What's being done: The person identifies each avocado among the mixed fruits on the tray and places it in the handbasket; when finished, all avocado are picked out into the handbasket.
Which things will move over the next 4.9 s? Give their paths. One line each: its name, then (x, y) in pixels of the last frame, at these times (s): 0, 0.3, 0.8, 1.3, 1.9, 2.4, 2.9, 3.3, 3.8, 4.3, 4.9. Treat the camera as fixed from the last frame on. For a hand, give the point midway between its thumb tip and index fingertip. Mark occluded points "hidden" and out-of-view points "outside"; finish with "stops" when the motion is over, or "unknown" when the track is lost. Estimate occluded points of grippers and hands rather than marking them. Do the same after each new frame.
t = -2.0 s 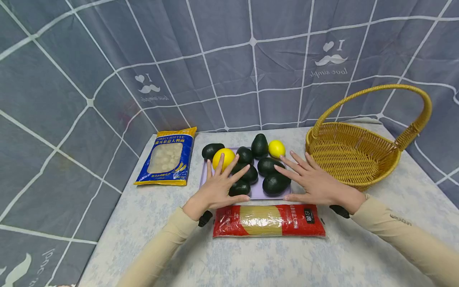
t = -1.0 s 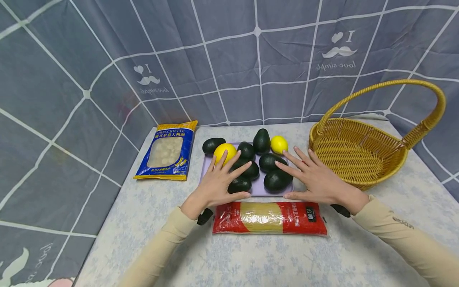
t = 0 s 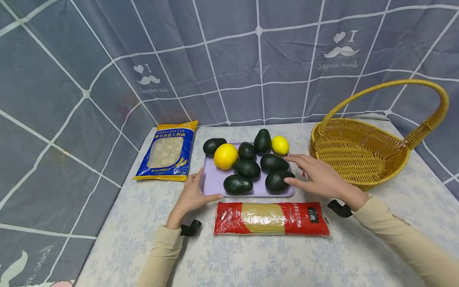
dark green avocado: (279, 181) (279, 181) (279, 181) (279, 181) (278, 181) (277, 182) (278, 182) (281, 180) (282, 179) (285, 174) (290, 159)
right hand: (283, 170) (282, 170) (279, 170) (277, 175) (273, 180) (272, 183) (272, 182) (275, 180) (276, 178) (278, 172) (288, 157)

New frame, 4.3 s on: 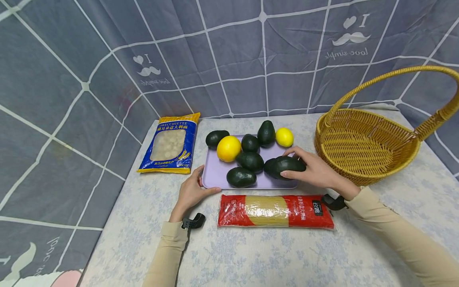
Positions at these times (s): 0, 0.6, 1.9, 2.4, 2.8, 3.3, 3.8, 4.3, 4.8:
dark green avocado: (289, 168) (295, 153) (374, 126) (376, 113) (366, 111) (346, 125) stops
right hand: (282, 166) (292, 151) (378, 126) (379, 112) (367, 107) (344, 120) (340, 124) (341, 123) (344, 124)

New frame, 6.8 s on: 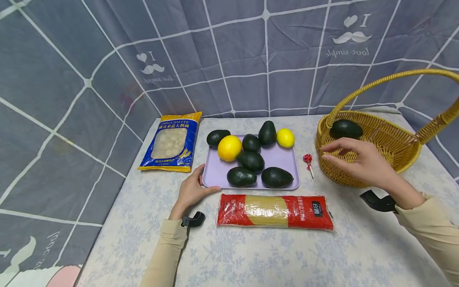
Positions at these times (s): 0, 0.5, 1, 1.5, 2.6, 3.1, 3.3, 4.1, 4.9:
dark green avocado: (277, 177) (277, 177) (277, 177) (277, 177) (276, 177) (277, 177) (277, 177) (283, 168) (297, 148)
right hand: (323, 157) (287, 165) (276, 168) (274, 170) (267, 178) (270, 177) (271, 177) (276, 167) (295, 146)

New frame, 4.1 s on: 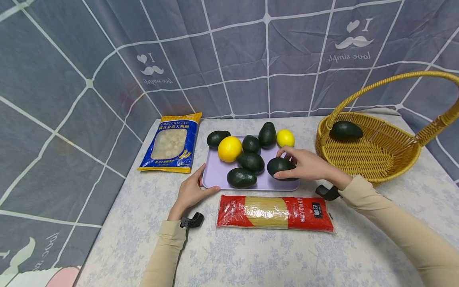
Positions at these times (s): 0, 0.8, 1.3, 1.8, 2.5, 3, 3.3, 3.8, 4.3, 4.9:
dark green avocado: (283, 169) (297, 149) (329, 141) (364, 134) (382, 123) (376, 131) (375, 137) (374, 141) stops
right hand: (275, 168) (294, 147) (330, 137) (365, 126) (385, 116) (376, 123) (374, 130) (372, 138) (371, 138) (371, 133)

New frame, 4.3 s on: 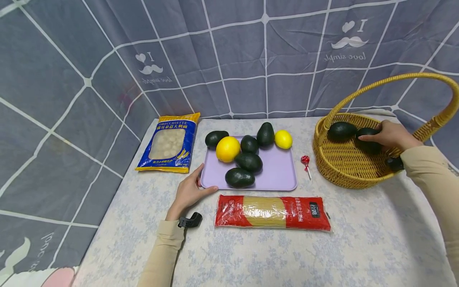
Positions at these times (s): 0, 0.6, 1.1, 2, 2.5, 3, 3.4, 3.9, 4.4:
right hand: (368, 138) (367, 133) (374, 132) (365, 136) (344, 143) (306, 139) (285, 131) (270, 123) (263, 127)

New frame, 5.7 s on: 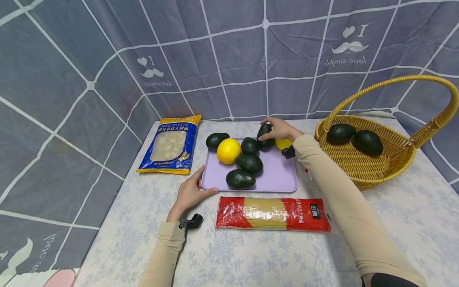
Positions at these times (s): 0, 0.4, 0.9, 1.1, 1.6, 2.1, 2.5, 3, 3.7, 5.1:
dark green avocado: (265, 137) (265, 137) (264, 133) (263, 130) (258, 125) (258, 126) (262, 129) (276, 134) (321, 138) (354, 141)
right hand: (258, 131) (258, 131) (258, 127) (258, 124) (257, 118) (259, 119) (261, 123) (276, 128) (326, 132) (348, 136)

